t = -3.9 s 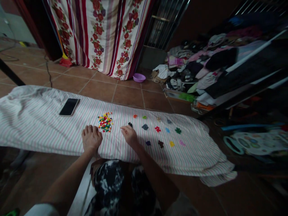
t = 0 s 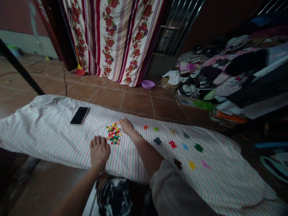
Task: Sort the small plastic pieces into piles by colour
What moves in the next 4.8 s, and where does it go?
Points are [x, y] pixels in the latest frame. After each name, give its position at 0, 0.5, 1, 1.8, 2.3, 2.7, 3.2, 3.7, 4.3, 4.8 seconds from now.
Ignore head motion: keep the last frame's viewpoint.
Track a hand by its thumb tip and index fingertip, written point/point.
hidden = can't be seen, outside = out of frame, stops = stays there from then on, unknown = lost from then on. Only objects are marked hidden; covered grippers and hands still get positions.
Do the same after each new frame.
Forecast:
small orange plastic piece: [119, 122] [122, 123] [145, 119] [148, 126] [146, 127] [147, 128] hidden hidden hidden hidden
right hand: [122, 123]/[118, 122] [122, 124]/[120, 124] [143, 121]/[141, 120] [149, 127]/[146, 127] [146, 127]/[144, 126] [147, 128]/[144, 127] [143, 125]/[140, 124] [123, 124]/[119, 123] [120, 125]/[116, 126] [121, 125]/[119, 125]

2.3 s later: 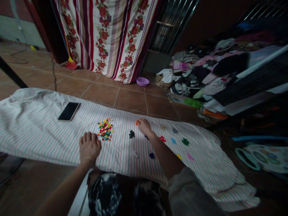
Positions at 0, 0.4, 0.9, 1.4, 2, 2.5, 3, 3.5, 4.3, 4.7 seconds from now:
small orange plastic piece: hidden hidden hidden hidden [110, 120] [114, 120] [133, 118] [139, 119] [138, 122] hidden
right hand: [139, 123]/[136, 122] [139, 123]/[136, 123] [136, 121]/[133, 120] [116, 120]/[111, 119] [112, 121]/[109, 122] [114, 121]/[111, 121] [132, 119]/[129, 118] [140, 121]/[137, 119] [140, 123]/[136, 120] [125, 120]/[121, 119]

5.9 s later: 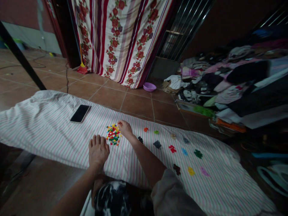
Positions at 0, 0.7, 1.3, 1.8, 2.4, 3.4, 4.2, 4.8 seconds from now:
small orange plastic piece: [120, 124] [150, 128] [148, 130] [148, 130] hidden hidden hidden hidden
small lime green plastic piece: hidden hidden hidden hidden hidden hidden [116, 132] [145, 128]
right hand: [119, 125]/[117, 124] [149, 128]/[147, 127] [148, 131]/[146, 131] [148, 132]/[146, 131] [132, 133]/[128, 132] [117, 135]/[116, 136] [116, 134]/[115, 135] [145, 130]/[142, 128]

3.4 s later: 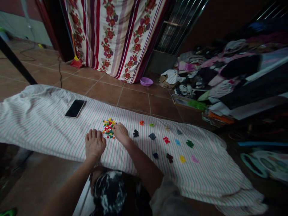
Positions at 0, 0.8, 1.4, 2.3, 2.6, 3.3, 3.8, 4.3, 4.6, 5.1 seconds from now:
small lime green plastic piece: hidden [112, 126] [141, 122] [153, 124] [153, 124] [152, 125] [152, 124] hidden hidden hidden
right hand: [114, 128]/[113, 130] [112, 128]/[112, 129] [141, 123]/[138, 121] [155, 125]/[151, 123] [154, 126]/[150, 123] [151, 126]/[149, 124] [151, 126]/[149, 124] [151, 125]/[148, 124] [144, 120]/[142, 120] [125, 125]/[120, 124]

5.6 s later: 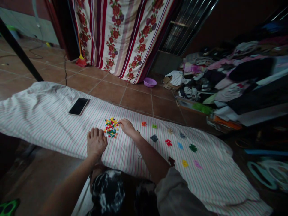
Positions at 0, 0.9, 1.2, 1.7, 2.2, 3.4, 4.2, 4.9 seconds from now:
small dark purple plastic piece: [119, 123] [122, 124] [138, 131] [159, 155] [157, 157] hidden hidden hidden
right hand: [121, 125]/[117, 124] [124, 126]/[120, 124] [139, 133]/[136, 131] [161, 157]/[156, 152] [159, 158]/[154, 154] [156, 159]/[152, 153] [152, 148]/[150, 143] [120, 123]/[116, 123]

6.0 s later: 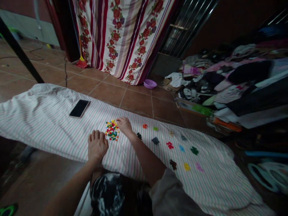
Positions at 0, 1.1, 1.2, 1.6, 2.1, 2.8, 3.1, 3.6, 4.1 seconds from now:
small dark purple plastic piece: [118, 121] [162, 162] [162, 162] [160, 162] [160, 162] hidden hidden hidden hidden
right hand: [118, 122]/[116, 121] [164, 163]/[161, 160] [164, 164]/[161, 160] [163, 163]/[160, 160] [164, 166]/[159, 160] [164, 163]/[160, 157] [149, 154]/[144, 149] [120, 133]/[114, 131] [114, 125]/[113, 125]

